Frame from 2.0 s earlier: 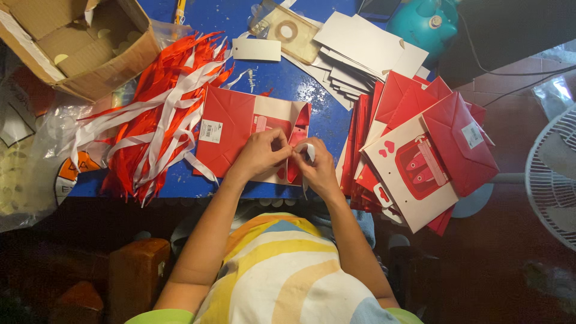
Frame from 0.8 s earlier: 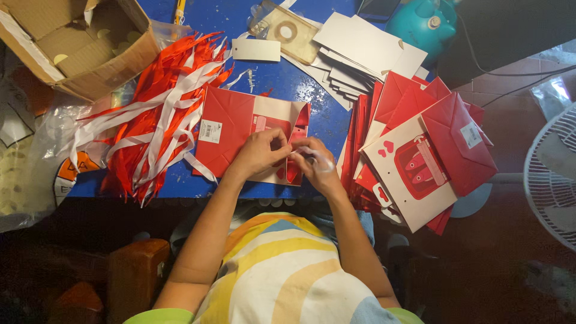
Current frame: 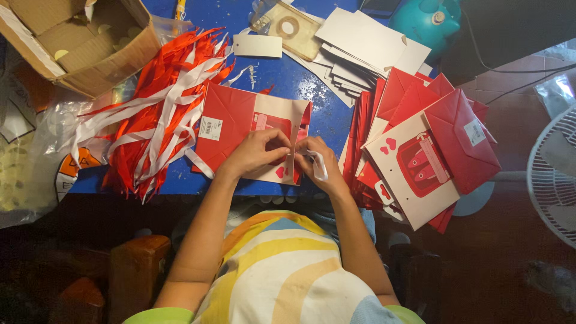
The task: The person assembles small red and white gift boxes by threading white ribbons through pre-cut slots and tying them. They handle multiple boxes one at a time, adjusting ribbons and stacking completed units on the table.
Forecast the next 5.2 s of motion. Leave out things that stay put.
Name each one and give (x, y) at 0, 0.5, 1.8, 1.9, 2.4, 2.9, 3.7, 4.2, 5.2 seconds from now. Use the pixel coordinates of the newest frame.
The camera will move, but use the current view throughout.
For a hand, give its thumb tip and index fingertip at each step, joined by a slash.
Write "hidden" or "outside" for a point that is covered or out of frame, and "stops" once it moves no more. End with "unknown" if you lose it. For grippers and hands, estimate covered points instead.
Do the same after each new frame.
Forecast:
white ribbon: (319, 165) (317, 167) (315, 170) (314, 169) (318, 171) (317, 166) (288, 135) (182, 125) hidden
left hand: (288, 151)/(288, 150) (287, 147)/(286, 144) (289, 153)/(288, 149) (289, 152)/(288, 149) (294, 150)/(288, 149) (296, 150)/(290, 147) (284, 142)/(283, 135) (96, 144)/(99, 138) (253, 158)/(224, 128)
right hand: (296, 157)/(298, 148) (296, 155)/(300, 148) (296, 156)/(303, 148) (297, 155)/(303, 148) (304, 151)/(305, 147) (299, 153)/(299, 143) (297, 147)/(289, 128) (259, 109)/(249, 106) (259, 132)/(258, 129)

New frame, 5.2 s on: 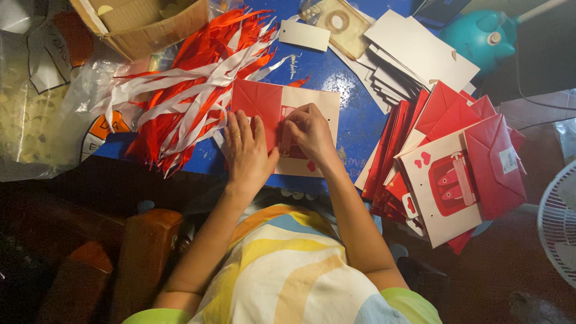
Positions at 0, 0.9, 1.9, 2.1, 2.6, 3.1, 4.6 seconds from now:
left hand: (277, 149)/(255, 114) (268, 136)/(259, 89) (279, 142)/(280, 95) (279, 144)/(279, 93) (276, 147)/(281, 95) (276, 143)/(273, 92) (282, 125)/(279, 123)
right hand: (289, 124)/(288, 121) (289, 126)/(283, 121) (282, 139)/(283, 124) (279, 138)/(281, 125) (281, 136)/(281, 123) (283, 132)/(282, 126) (290, 127)/(292, 122)

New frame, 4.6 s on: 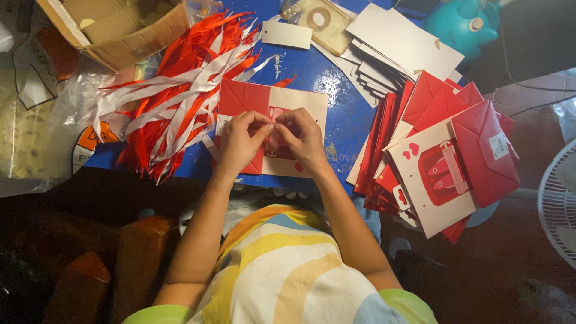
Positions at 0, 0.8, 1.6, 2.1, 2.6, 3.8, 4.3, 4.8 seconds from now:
red and white paper gift bag: (271, 129) (272, 132) (272, 132) (272, 132) (270, 129) (315, 109) (326, 131) (299, 103)
left hand: (270, 125)/(267, 123) (354, 160)/(358, 146) (416, 185)/(426, 175) (328, 132)/(332, 121) (321, 153)/(317, 110) (295, 72)/(297, 67) (310, 103)/(317, 93) (249, 46)/(259, 36)
right hand: (278, 127)/(280, 122) (462, 84)/(466, 85) (483, 21)/(500, 19) (404, 107)/(428, 84) (317, 155)/(335, 128) (302, 126)/(298, 120) (288, 95)/(284, 81) (354, 156)/(352, 144)

